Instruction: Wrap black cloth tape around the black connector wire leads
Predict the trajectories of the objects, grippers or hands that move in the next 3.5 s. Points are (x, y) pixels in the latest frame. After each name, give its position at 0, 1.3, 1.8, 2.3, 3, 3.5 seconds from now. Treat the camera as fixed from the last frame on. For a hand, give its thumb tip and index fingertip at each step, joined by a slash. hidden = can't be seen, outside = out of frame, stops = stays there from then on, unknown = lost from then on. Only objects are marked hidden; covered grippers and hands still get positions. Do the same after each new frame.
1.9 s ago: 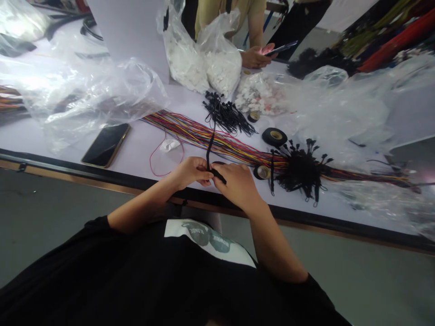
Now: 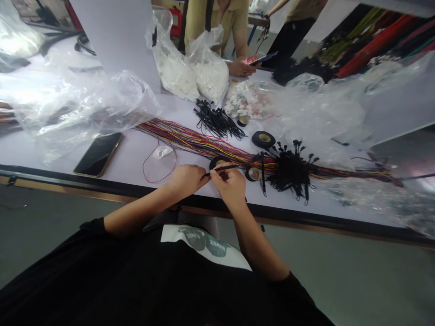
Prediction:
black cloth tape roll: (220, 167) (220, 167) (220, 167) (220, 167) (215, 169) (214, 177)
black connector wire lead: (223, 168) hidden (189, 116) stops
black connector wire lead: hidden (290, 186) (223, 140) (212, 166) (200, 163) (206, 164)
right hand: (212, 170)/(212, 172) (292, 181)/(293, 183) (238, 151)/(238, 145) (222, 157)/(218, 153) (216, 180)/(213, 170) (210, 178)/(210, 166)

